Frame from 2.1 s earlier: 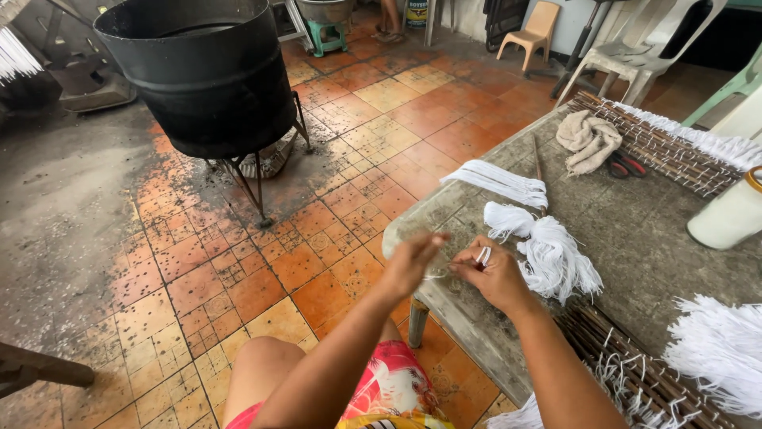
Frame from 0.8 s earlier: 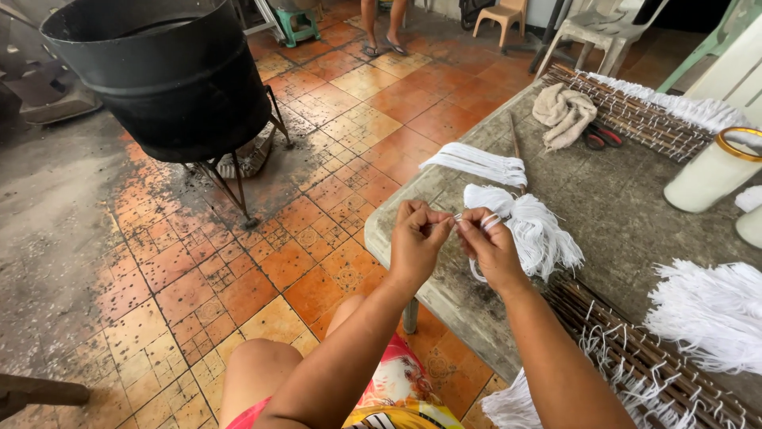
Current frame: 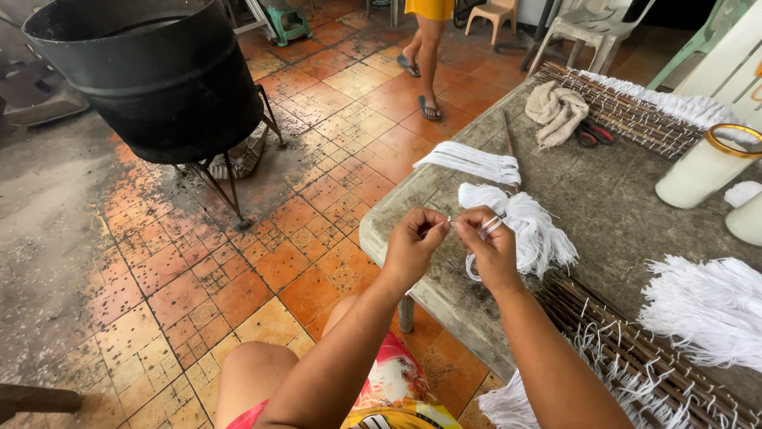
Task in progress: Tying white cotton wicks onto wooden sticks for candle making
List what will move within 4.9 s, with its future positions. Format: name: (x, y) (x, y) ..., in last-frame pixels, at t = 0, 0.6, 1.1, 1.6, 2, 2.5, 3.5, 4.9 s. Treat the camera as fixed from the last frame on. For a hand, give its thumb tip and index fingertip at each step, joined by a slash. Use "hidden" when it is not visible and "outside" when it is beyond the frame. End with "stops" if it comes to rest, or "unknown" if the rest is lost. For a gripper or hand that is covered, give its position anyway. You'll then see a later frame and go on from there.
looped bunch of white cotton wicks: (481, 238) (473, 237) (475, 239) (471, 239) (452, 243) (467, 249) (517, 230) (491, 225)
left hand: (447, 224)/(445, 223) (447, 228)/(444, 227) (447, 229)/(444, 225) (457, 228)/(455, 226) (445, 217)/(444, 223) (446, 229)/(446, 226) (469, 215)/(472, 215) (417, 219)/(413, 214)
right hand: (459, 225)/(458, 228) (471, 215)/(464, 223) (485, 211)/(475, 216) (471, 215)/(464, 222) (435, 255)/(441, 265) (456, 234)/(461, 255) (552, 192)/(550, 188) (464, 218)/(465, 200)

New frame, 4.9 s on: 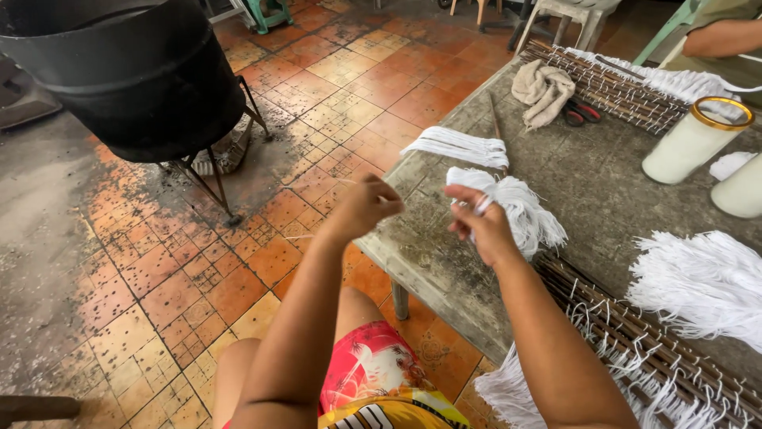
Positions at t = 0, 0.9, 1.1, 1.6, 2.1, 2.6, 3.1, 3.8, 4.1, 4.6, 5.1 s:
looped bunch of white cotton wicks: (480, 212) (490, 226) (493, 225) (492, 226) (492, 225) (493, 226) (491, 229) (496, 218) (468, 208) (467, 210) (461, 229)
single white cotton wick: (312, 234) (433, 215) (427, 215) (431, 211) (439, 203) (428, 197) (416, 205) (407, 198) (391, 238) (395, 271) (406, 249)
left hand: (405, 210)/(400, 204) (390, 224)/(387, 220) (357, 214)/(355, 212) (384, 217)/(378, 217) (407, 185)/(405, 187) (397, 191)/(394, 188) (383, 199)/(378, 198) (358, 207)/(350, 202) (364, 197)/(363, 196) (431, 214)/(428, 212) (433, 203)/(433, 204)
right hand: (453, 206)/(453, 188) (508, 187)/(502, 192) (515, 185)/(509, 190) (518, 187)/(513, 191) (515, 186)/(510, 191) (527, 188)/(521, 192) (522, 189)/(517, 193) (514, 180)/(519, 182) (429, 213)/(434, 207) (436, 209)/(437, 208) (443, 206)/(445, 205)

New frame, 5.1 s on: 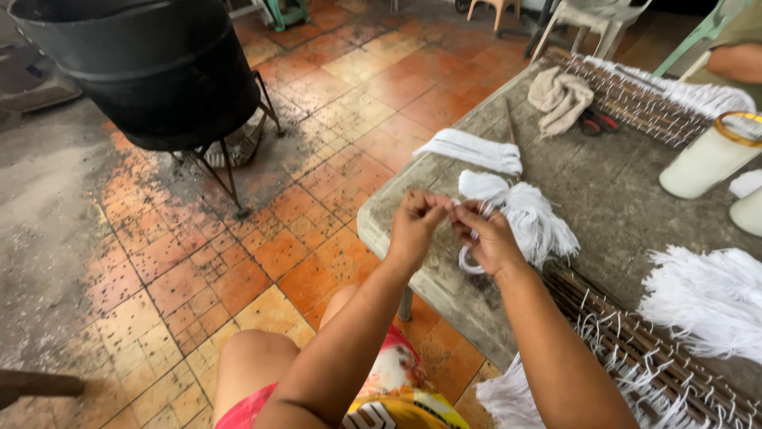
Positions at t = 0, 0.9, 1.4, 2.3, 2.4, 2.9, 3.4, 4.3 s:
looped bunch of white cotton wicks: (475, 234) (476, 230) (467, 236) (515, 217) (513, 220) (510, 228) (509, 231) (482, 216)
single white cotton wick: (419, 251) (442, 211) (447, 216) hidden hidden hidden hidden hidden
left hand: (449, 207)/(449, 207) (445, 211)/(442, 211) (448, 212)/(448, 209) (470, 211)/(469, 210) (476, 207)/(474, 208) (460, 199)/(455, 200) (463, 211)/(460, 209) (413, 213)/(416, 209)
right hand: (458, 210)/(460, 209) (458, 211)/(457, 211) (464, 213)/(464, 224) (546, 182)/(541, 173) (538, 185)/(530, 180) (536, 190)/(525, 190) (536, 191)/(523, 191) (449, 220)/(446, 201)

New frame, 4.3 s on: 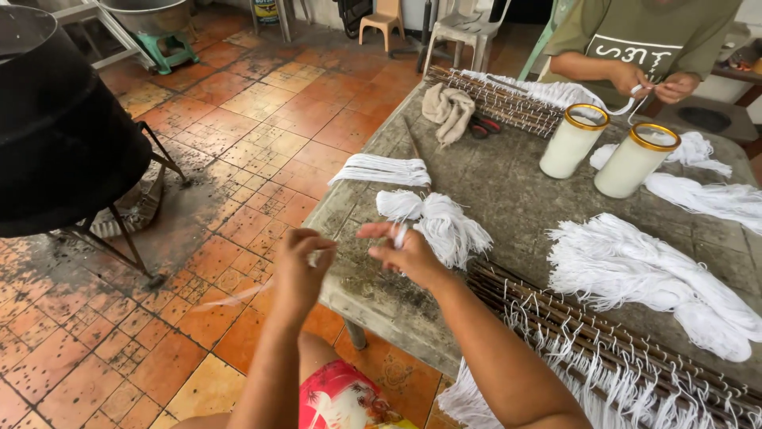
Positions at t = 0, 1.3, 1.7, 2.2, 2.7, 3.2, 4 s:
looped bunch of white cotton wicks: (399, 237) (402, 243) (402, 240) (407, 248) (415, 260) (427, 256) (417, 262)
single white cotton wick: hidden hidden hidden hidden (374, 236) (373, 261) (368, 260)
left hand: (332, 249)/(333, 245) (372, 238)/(378, 243) (372, 242)/(372, 245) (372, 227)/(368, 240) (360, 243)/(354, 252) (345, 246)/(344, 242) (336, 266)/(331, 263)
right hand: (368, 249)/(362, 230) (381, 237)/(381, 235) (379, 239)/(382, 238) (395, 221)/(395, 222) (421, 199)/(408, 193) (448, 202)/(442, 197) (417, 202)/(410, 201)

